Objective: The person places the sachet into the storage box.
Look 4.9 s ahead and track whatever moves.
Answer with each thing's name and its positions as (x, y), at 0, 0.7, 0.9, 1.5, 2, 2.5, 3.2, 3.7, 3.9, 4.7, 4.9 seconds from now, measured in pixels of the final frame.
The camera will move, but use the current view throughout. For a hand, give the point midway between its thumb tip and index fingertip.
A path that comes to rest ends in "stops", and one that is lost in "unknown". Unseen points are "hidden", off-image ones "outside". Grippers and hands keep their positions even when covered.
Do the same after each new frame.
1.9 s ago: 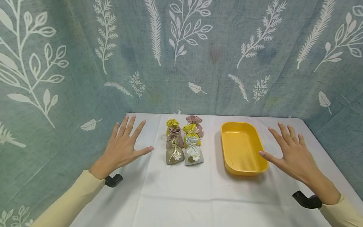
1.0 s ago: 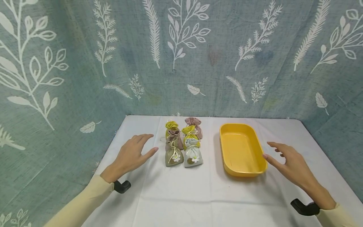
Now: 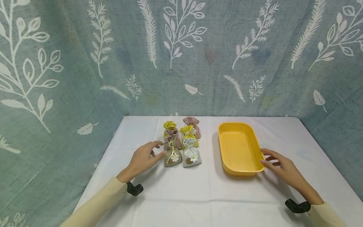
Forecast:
brown drawstring sachet: (173, 155) (173, 155) (173, 155) (174, 156) (174, 156) (174, 156) (179, 150) (194, 147) (201, 144) (227, 138) (234, 136)
left hand: (159, 148) (163, 149) (164, 150) (166, 151) (168, 153) (168, 152) (175, 146) (188, 144) (194, 142) (222, 135) (228, 132)

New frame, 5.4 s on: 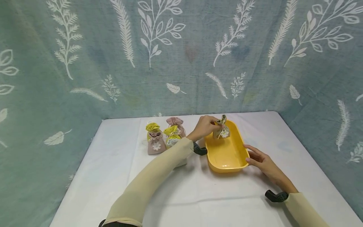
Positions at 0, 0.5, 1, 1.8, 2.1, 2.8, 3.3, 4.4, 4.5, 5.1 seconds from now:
light gray drawstring sachet: (174, 142) (174, 142) (174, 142) (174, 142) (174, 142) (174, 142) (174, 142) (175, 159) stops
left hand: (217, 126) (220, 126) (216, 123) (200, 128) (191, 133) (169, 144) (162, 151) (165, 156) stops

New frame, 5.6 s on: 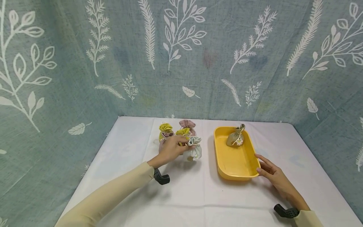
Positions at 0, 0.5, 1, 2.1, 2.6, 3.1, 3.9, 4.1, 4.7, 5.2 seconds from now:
light gray drawstring sachet: (193, 150) (202, 145) (213, 142) (226, 134) (224, 139) stops
left hand: (183, 148) (196, 142) (208, 136) (219, 131) (215, 136) (211, 132) (191, 139) (186, 142) (171, 142) (160, 143)

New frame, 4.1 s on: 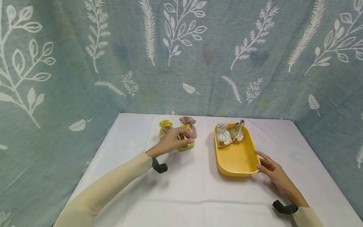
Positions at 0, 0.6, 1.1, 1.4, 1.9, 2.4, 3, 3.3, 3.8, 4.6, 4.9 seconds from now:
dusty pink drawstring sachet: (168, 139) (168, 139) (168, 139) (168, 139) (168, 141) (167, 141) (172, 143) (180, 143) (198, 142) (229, 141) (241, 143)
left hand: (186, 139) (171, 139) (160, 140) (158, 138) (160, 138) (160, 138) (163, 139) (172, 138) (190, 136) (223, 135) (236, 136)

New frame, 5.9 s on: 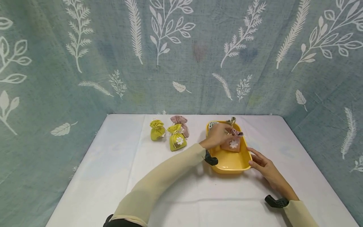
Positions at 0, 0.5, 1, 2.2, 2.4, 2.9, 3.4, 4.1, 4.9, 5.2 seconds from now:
yellow drawstring sachet: (177, 139) (177, 139) (177, 139) (177, 139) (177, 139) (171, 143) (175, 143) (180, 142) (206, 142) (214, 141)
left hand: (228, 133) (216, 131) (196, 133) (162, 135) (162, 134) (169, 138) (170, 137) (173, 136) (198, 135) (208, 135)

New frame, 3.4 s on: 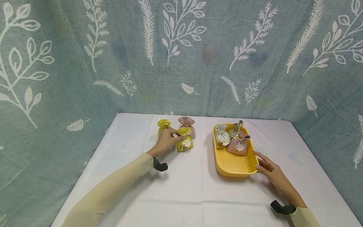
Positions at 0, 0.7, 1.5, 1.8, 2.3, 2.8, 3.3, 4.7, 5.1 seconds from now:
yellow drawstring sachet: (185, 141) (189, 140) (214, 141) (222, 141) (230, 144) (228, 149) stops
left hand: (177, 137) (181, 136) (206, 136) (215, 137) (222, 140) (220, 145) (218, 143) (174, 133) (161, 134)

